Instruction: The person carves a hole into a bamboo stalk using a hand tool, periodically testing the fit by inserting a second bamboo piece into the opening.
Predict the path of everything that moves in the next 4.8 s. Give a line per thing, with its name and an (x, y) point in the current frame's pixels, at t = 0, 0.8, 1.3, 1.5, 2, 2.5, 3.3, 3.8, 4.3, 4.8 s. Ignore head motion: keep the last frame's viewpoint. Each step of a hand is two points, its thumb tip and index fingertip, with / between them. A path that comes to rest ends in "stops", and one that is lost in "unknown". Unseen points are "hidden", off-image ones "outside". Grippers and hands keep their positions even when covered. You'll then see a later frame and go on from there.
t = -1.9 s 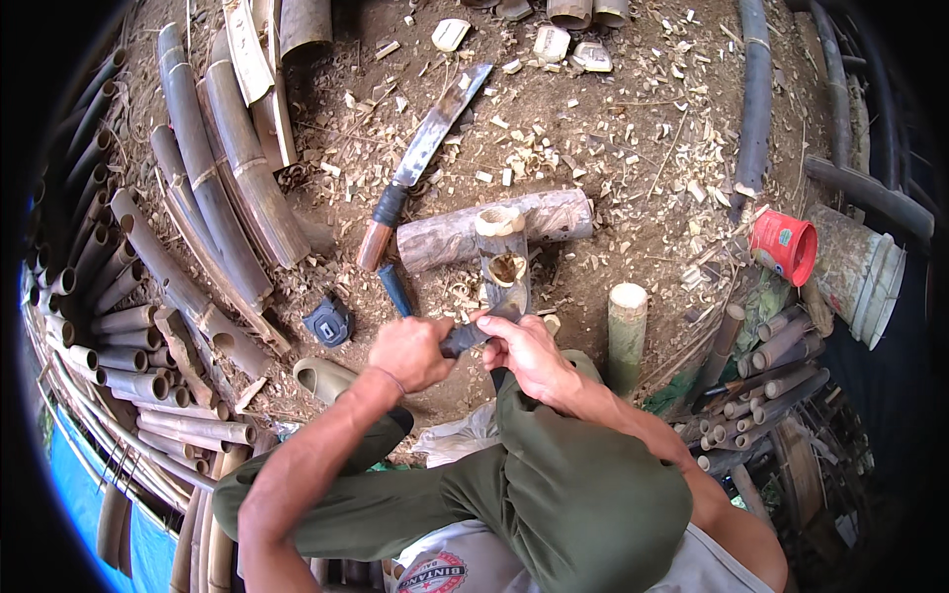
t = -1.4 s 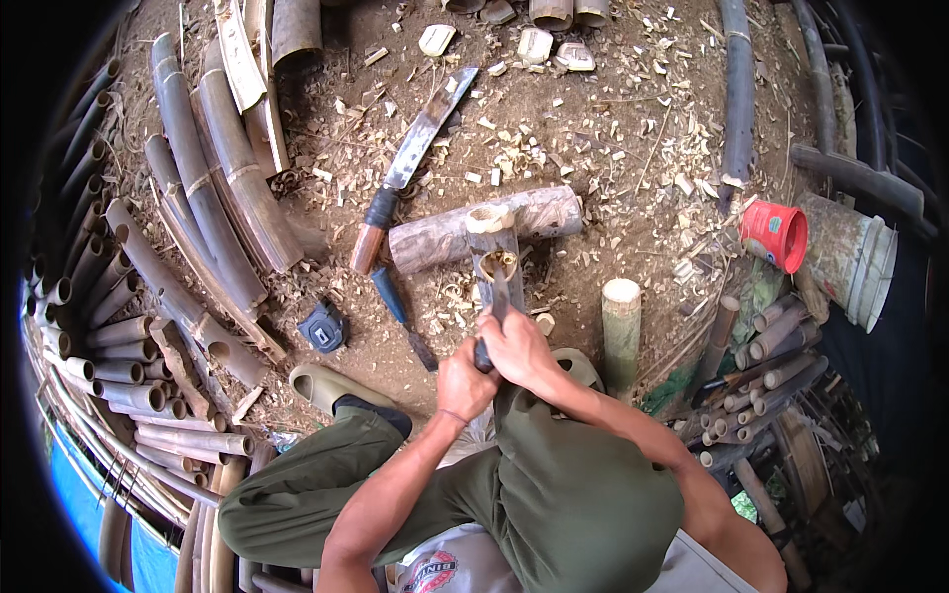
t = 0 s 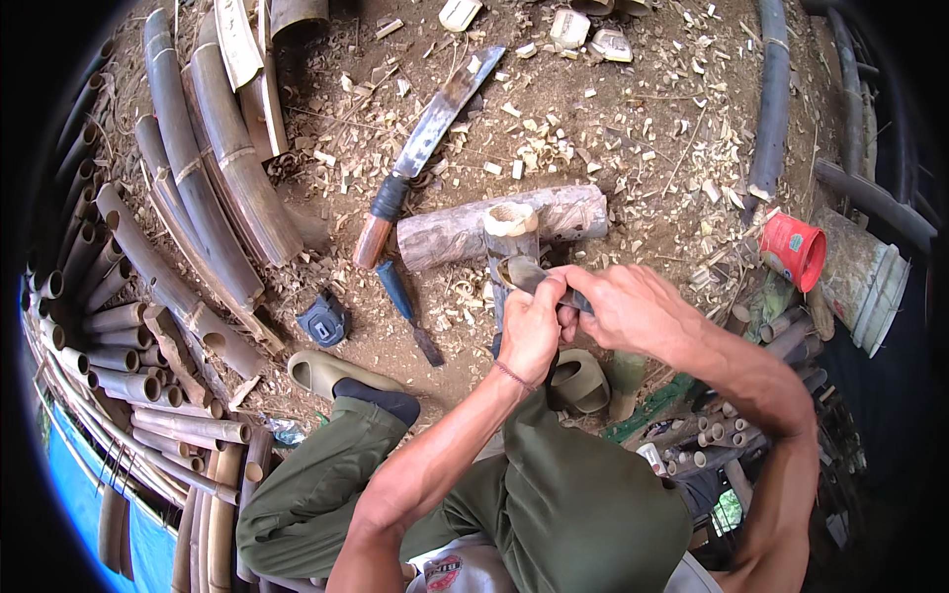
curved carving knife with dark handle: (571, 296) (591, 269) (575, 325) (531, 339) (596, 319) (548, 345) (542, 336) (584, 227) (577, 290) (584, 284)
left hand: (555, 276)/(580, 293) (522, 274)/(548, 257) (555, 303)/(579, 311) (521, 309)/(518, 339) (560, 291)/(591, 286) (532, 303)/(547, 304) (537, 300)/(537, 318) (510, 259)/(540, 244) (542, 279)/(568, 275) (553, 313)/(568, 313)
right hand: (588, 313)/(577, 285) (568, 303)/(570, 292) (584, 335)/(567, 310) (526, 349)/(523, 321) (600, 329)/(594, 301) (558, 360)/(549, 321) (541, 352)/(541, 307) (552, 275)/(559, 268) (571, 309)/(579, 290) (550, 299)/(574, 288)

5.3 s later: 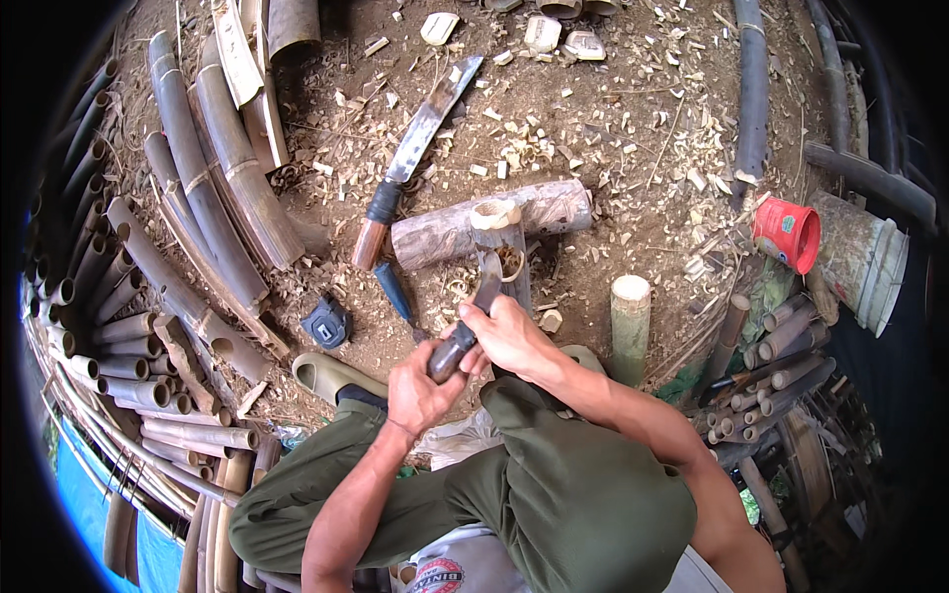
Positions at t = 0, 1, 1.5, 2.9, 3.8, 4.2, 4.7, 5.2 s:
curved carving knife with dark handle: (460, 341) (437, 307) (523, 349) (516, 345) (460, 211) (434, 300) (515, 345) (459, 326)
left hand: (463, 369)/(445, 347) (395, 319)/(399, 300) (545, 372)/(521, 348) (522, 379)/(505, 352) (486, 246)/(468, 252) (406, 310)/(407, 300) (529, 357)/(515, 349) (421, 331)/(421, 326)
right hand: (462, 307)/(460, 330) (484, 303)/(458, 306) (519, 304)/(518, 313) (517, 311)/(514, 316) (536, 257)/(506, 251) (480, 294)/(455, 293) (513, 305)/(516, 309) (486, 309)/(463, 310)

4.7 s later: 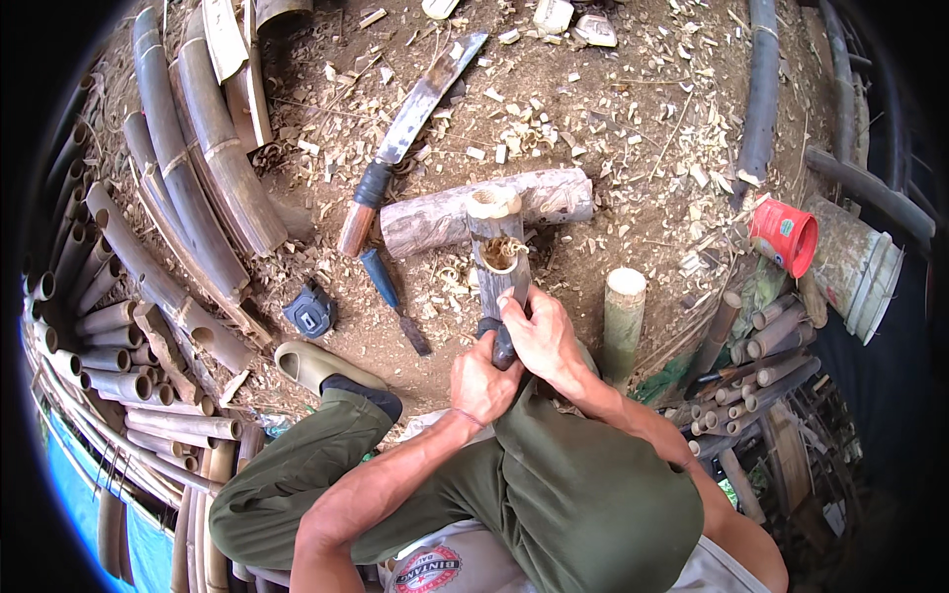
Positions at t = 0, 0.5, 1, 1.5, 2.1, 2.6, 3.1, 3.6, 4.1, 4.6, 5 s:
curved carving knife with dark handle: (507, 338) (450, 319) (474, 338) (522, 334) (592, 286) (525, 327) (517, 321) (593, 231) (575, 275) (571, 308) (534, 323)
left hand: (522, 351)/(507, 341) (411, 325)/(410, 319) (461, 364)/(454, 339) (538, 363)/(519, 328) (544, 273)/(577, 280) (513, 295)/(508, 334) (510, 282)/(502, 324) (504, 252)/(545, 268) (521, 264)/(551, 286) (536, 272)/(564, 262) (521, 281)/(541, 285)
right hand: (507, 298)/(509, 300) (479, 303)/(455, 302) (489, 311)/(482, 317) (522, 303)/(524, 301) (584, 302)/(586, 280) (520, 337)/(511, 304) (514, 334)/(514, 303) (554, 272)/(555, 263) (569, 287)/(565, 274) (573, 318)/(565, 280) (543, 339)/(543, 307)

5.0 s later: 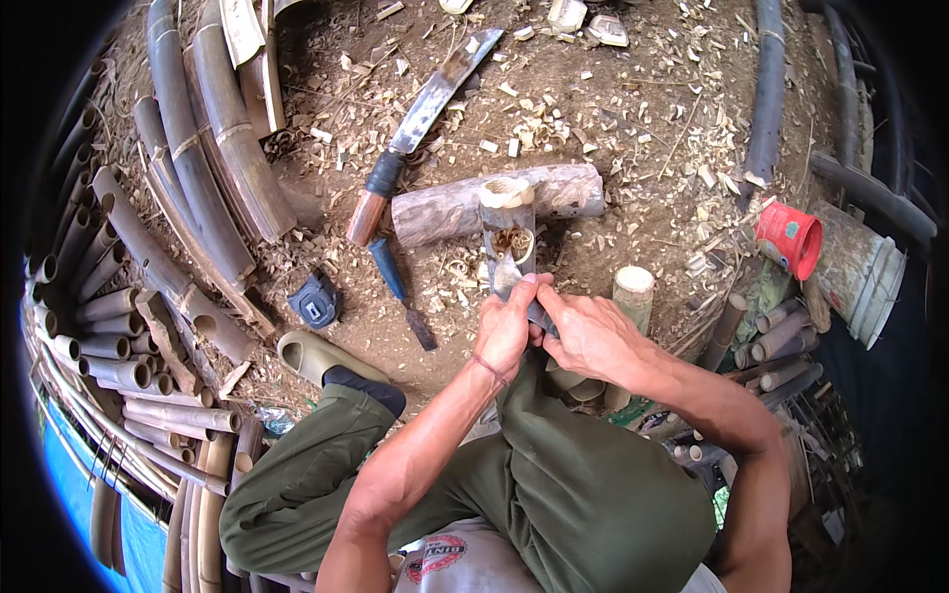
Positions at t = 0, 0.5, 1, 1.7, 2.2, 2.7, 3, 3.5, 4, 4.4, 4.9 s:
curved carving knife with dark handle: (543, 317) (505, 317) (571, 272) (579, 212) (464, 331) (492, 352) (460, 323) (522, 338) (438, 289) (486, 184) (525, 319)
left hand: (531, 274)/(550, 280) (503, 273)/(499, 292) (558, 249)/(572, 267) (497, 264)/(544, 264) (416, 365)/(421, 324) (455, 381)/(459, 340) (414, 362)/(415, 324) (534, 370)/(515, 331) (408, 303)/(403, 284) (492, 205)/(470, 212) (495, 365)/(481, 328)
right hand: (552, 333)/(552, 301) (497, 333)/(507, 282) (577, 288)/(569, 254) (543, 249)/(555, 238) (494, 304)/(468, 298) (509, 331)/(495, 326) (489, 308)/(467, 306) (520, 299)/(517, 302) (468, 274)/(447, 262) (539, 240)/(503, 228) (557, 384)/(576, 347)

